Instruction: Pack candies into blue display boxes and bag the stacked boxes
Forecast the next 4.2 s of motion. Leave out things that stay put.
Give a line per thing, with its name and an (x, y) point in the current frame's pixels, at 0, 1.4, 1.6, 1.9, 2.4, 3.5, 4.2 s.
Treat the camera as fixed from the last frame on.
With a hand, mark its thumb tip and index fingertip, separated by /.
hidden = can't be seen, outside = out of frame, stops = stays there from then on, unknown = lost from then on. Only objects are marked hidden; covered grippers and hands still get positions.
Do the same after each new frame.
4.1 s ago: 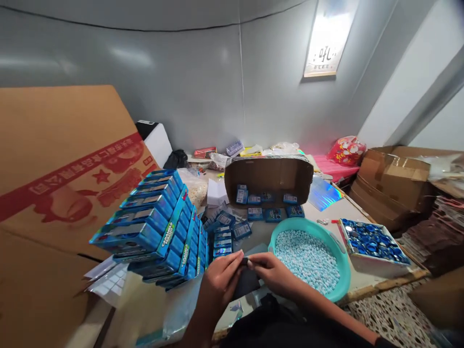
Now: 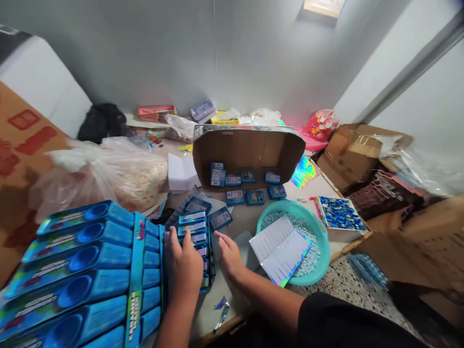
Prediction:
holographic sticker sheet: (281, 249) (286, 259) (277, 281) (284, 296) (294, 294) (281, 251) (279, 240)
small silver sticker strip: hidden hidden hidden hidden hidden (214, 328) outside
left hand: (193, 242)/(193, 229) (250, 285)/(235, 268) (227, 277)/(214, 249) (237, 290)/(234, 303) (289, 296)/(295, 264) outside outside

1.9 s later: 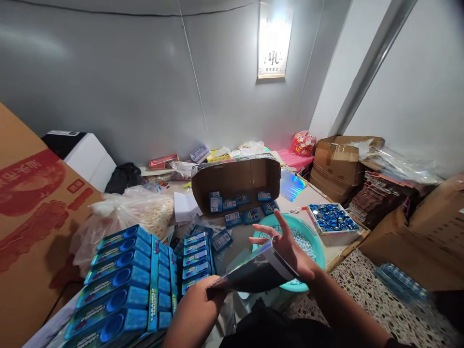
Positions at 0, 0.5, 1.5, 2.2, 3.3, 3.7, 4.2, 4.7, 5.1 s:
holographic sticker sheet: (255, 272) (258, 266) (273, 257) (267, 244) stops
small silver sticker strip: hidden hidden (201, 287) (123, 320) (80, 338) (67, 343) outside outside outside
left hand: (225, 279)/(226, 293) (252, 264)/(253, 242) (193, 296)/(179, 306) outside/(85, 344) (89, 337)/outside outside outside outside outside
right hand: (315, 276)/(270, 210) (261, 267)/(259, 272) (289, 239)/(297, 232) (143, 309)/(155, 313) (105, 323)/(127, 318) (106, 314)/(120, 318) (99, 340)/(113, 294) (110, 317)/(127, 305) (99, 326)/(98, 301)

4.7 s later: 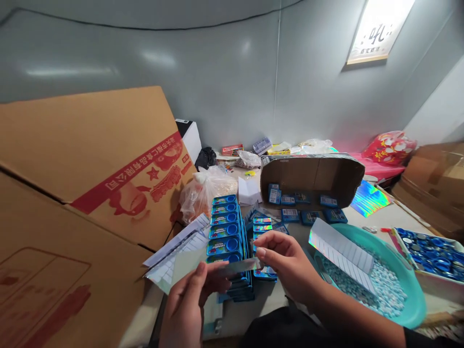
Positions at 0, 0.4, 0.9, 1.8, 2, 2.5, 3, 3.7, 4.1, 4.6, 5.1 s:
holographic sticker sheet: (342, 253) (342, 253) (342, 253) (342, 253) (342, 253) (342, 253) (339, 239) (337, 260) (347, 255) (344, 257) (345, 254)
small silver sticker strip: (239, 267) (279, 274) (260, 272) (238, 269) (235, 259) (232, 261) stops
left hand: (205, 262)/(222, 267) (189, 270)/(193, 255) (244, 275)/(254, 269) (226, 262)/(221, 263) (224, 257)/(213, 247) (217, 258)/(201, 249) (274, 266)/(273, 275) (331, 253)/(316, 237) (326, 238)/(326, 224) (327, 241)/(328, 231) (327, 246)/(331, 231)
right hand: (256, 251)/(256, 248) (266, 252)/(251, 236) (269, 249)/(240, 222) (246, 275)/(236, 253) (243, 269)/(238, 247) (235, 262)/(239, 237) (339, 251)/(333, 252) (362, 245)/(342, 241) (342, 266)/(332, 253) (337, 267)/(324, 249) (345, 256)/(336, 254)

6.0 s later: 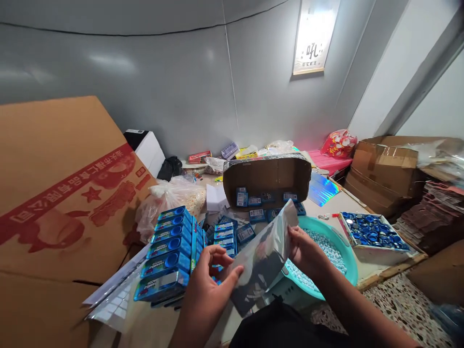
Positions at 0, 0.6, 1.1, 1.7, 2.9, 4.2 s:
holographic sticker sheet: (261, 259) (259, 230) (259, 268) (250, 266) (292, 242) (292, 242)
small silver sticker strip: hidden hidden hidden hidden (194, 276) (152, 266)
left hand: (239, 265)/(227, 256) (273, 272)/(275, 249) (261, 253)/(262, 240) (276, 256)/(286, 245) (174, 279)/(169, 275) (146, 263)/(158, 270)
right hand: (288, 231)/(288, 232) (272, 249)/(263, 230) (287, 260)/(276, 252) (295, 250)/(282, 242) (249, 262)/(244, 241) (150, 261)/(170, 257)

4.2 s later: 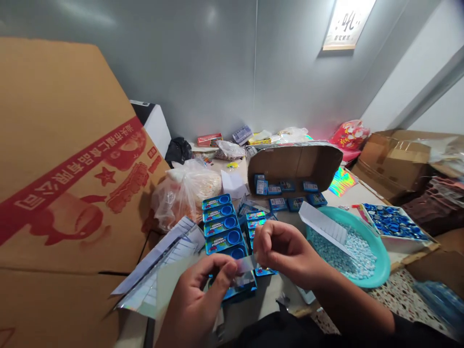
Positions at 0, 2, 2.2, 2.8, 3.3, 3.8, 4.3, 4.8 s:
holographic sticker sheet: (328, 233) (337, 218) (347, 240) (350, 239) (347, 271) (354, 235) (368, 229) (389, 290)
small silver sticker strip: (245, 264) (236, 252) stops
left hand: (236, 260)/(235, 264) (322, 276)/(289, 259) (339, 251)/(329, 253) (322, 259)/(301, 249) (321, 273)/(312, 267) (354, 312)/(374, 304) (380, 278)/(374, 280) (359, 269)/(366, 244)
right hand: (259, 260)/(270, 254) (355, 224)/(353, 233) (359, 231)/(343, 227) (366, 210)/(352, 207) (349, 259)/(341, 242) (358, 231)/(375, 189) (388, 241)/(346, 228) (374, 264)/(368, 269)

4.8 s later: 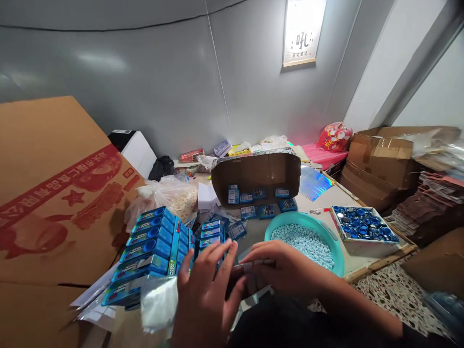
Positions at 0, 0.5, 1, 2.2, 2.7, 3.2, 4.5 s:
holographic sticker sheet: (207, 292) (222, 274) (275, 245) (253, 231) (275, 236) (252, 232) (234, 263)
small silver sticker strip: hidden hidden (189, 275) (157, 250) (146, 244) stops
left hand: (237, 275)/(238, 250) (231, 274)/(241, 266) (165, 283)/(158, 288) (141, 243)/(128, 238) (154, 244)/(148, 223) (205, 249)/(217, 221) (242, 258)/(249, 245)
right hand: (250, 269)/(240, 275) (256, 263)/(245, 263) (292, 239)/(290, 237) (150, 244)/(173, 240) (283, 223)/(284, 210) (245, 244)/(245, 249) (261, 246)/(247, 249)

